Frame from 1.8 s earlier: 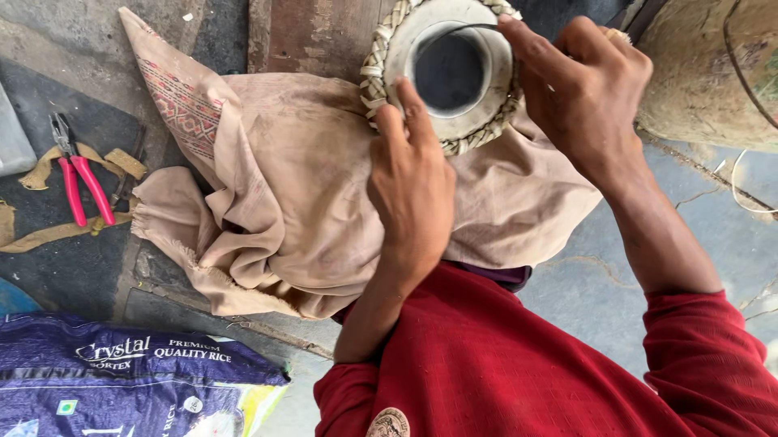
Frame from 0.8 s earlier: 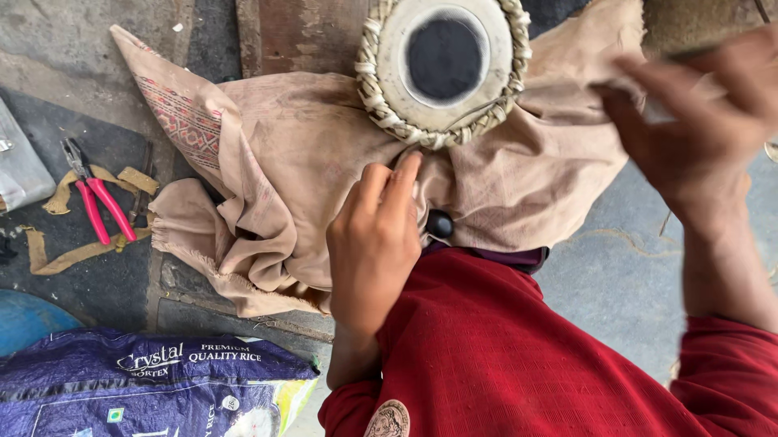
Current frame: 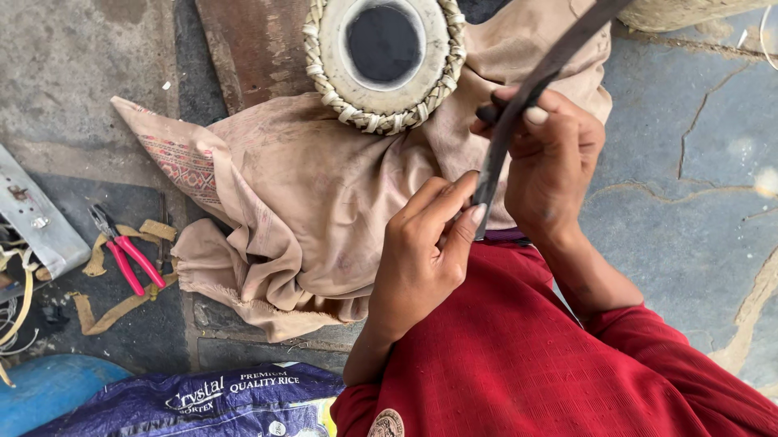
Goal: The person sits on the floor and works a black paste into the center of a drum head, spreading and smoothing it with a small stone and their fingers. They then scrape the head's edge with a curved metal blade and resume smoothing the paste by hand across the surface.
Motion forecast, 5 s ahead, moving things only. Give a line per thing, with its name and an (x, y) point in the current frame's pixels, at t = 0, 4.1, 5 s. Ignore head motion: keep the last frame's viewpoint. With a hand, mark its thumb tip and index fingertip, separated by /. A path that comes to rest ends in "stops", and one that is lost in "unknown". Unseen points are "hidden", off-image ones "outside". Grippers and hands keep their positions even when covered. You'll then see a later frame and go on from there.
curved metal blade: (525, 95) outside outside
left hand: (473, 207)/(478, 169) outside outside

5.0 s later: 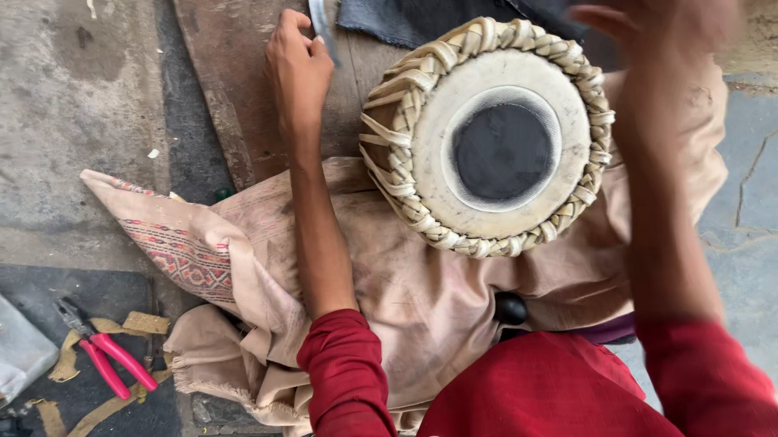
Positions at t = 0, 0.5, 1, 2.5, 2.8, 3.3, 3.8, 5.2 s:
tabla drum with braided rim: (492, 143) (483, 147) (487, 148) (466, 150) (482, 163) (482, 162) (481, 150) (482, 148)
left hand: (316, 36)/(303, 24) (447, 95)/(490, 44) (437, 99)/(470, 60) (423, 76)/(430, 37) (350, 99)/(357, 83) (441, 82)/(456, 45) (369, 138)/(368, 103) (418, 73)/(426, 17)
right hand: (702, 28)/outside (508, 255)/(483, 169) (526, 228)/(523, 139) (499, 222)/(519, 154) (571, 205)/(541, 143) (523, 223)/(501, 161) (562, 178)/(570, 115) (508, 227)/(533, 132)

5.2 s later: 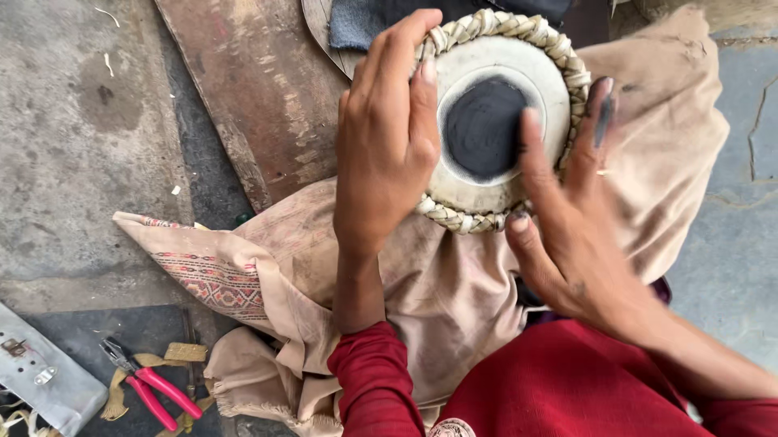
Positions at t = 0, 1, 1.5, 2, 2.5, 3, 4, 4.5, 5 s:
left hand: (422, 65)/(423, 17) (423, 60)/(427, 26) (423, 57)/(425, 30) (416, 57)/(420, 23) (414, 57)/(422, 27) (417, 47)/(420, 27) (410, 54)/(416, 24) (330, 77)/(343, 90) (424, 61)/(425, 21)
right hand: (521, 190)/(530, 102) (538, 196)/(482, 126) (514, 218)/(468, 153) (502, 195)/(477, 132) (488, 192)/(462, 140) (496, 205)/(459, 143) (491, 180)/(467, 123) (595, 101)/(582, 30) (533, 168)/(495, 111)

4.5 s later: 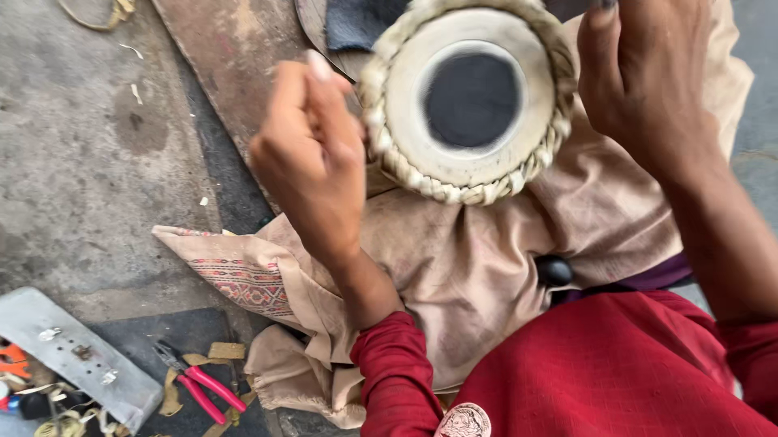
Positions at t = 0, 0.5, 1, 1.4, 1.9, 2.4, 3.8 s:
left hand: (316, 80)/(332, 90) (398, 53)/(395, 15) (388, 46)/(391, 11) (384, 47)/(388, 20) (381, 49)/(388, 16) (382, 43)/outside (391, 36)/outside
right hand: (574, 69)/(554, 1) (521, 143)/(480, 92) (499, 162)/(483, 89) (512, 151)/(482, 96) (511, 148)/(473, 85) (506, 154)/(480, 83) (563, 147)/(532, 83)

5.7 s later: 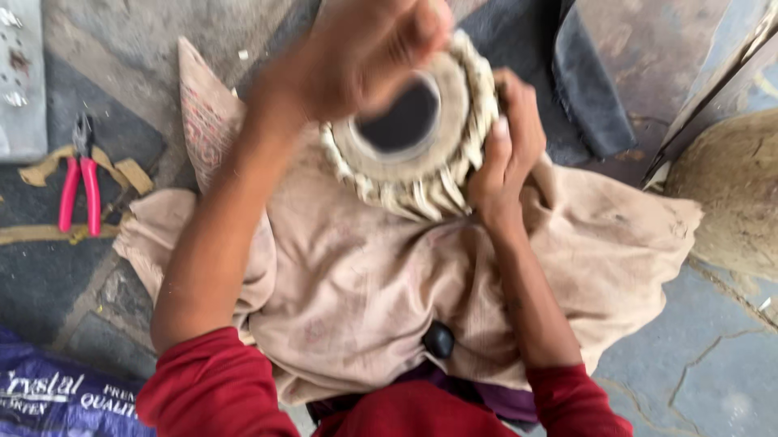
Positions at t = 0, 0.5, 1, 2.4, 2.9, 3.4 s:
tabla drum with braided rim: (406, 124) (480, 147) (516, 152) (538, 150) (537, 150) (528, 140)
left hand: (447, 55)/(435, 42) (522, 338)/(540, 211) (492, 155)/(469, 86) (483, 161)/(487, 135) stops
right hand: (495, 138)/(485, 105) (615, 132)/(561, 104) (538, 110)/(562, 58) (570, 142)/(605, 82) (589, 143)/(615, 91) (528, 130)/(547, 63)

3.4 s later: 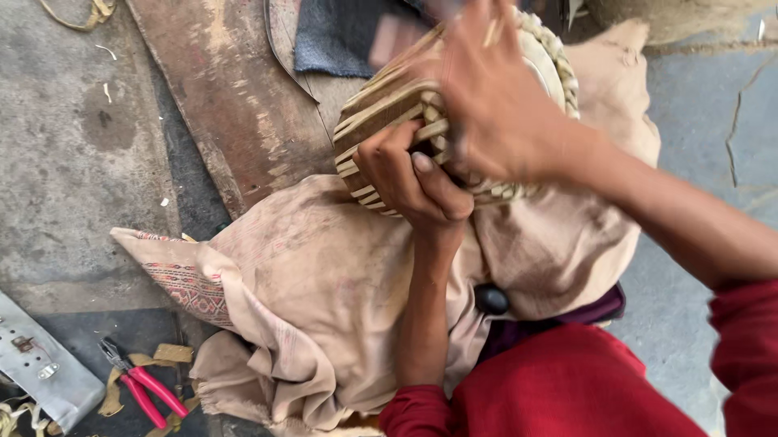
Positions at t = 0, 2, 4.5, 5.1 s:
tabla drum with braided rim: (447, 114) (424, 143) (388, 131) (395, 127)
left hand: (423, 161)/(413, 132) (330, 197)/(335, 188) (456, 104)/(430, 78) (429, 83)/(408, 80)
right hand: (441, 108)/(412, 41) (471, 14)/(411, 42) outside/(429, 34) outside/(450, 31)

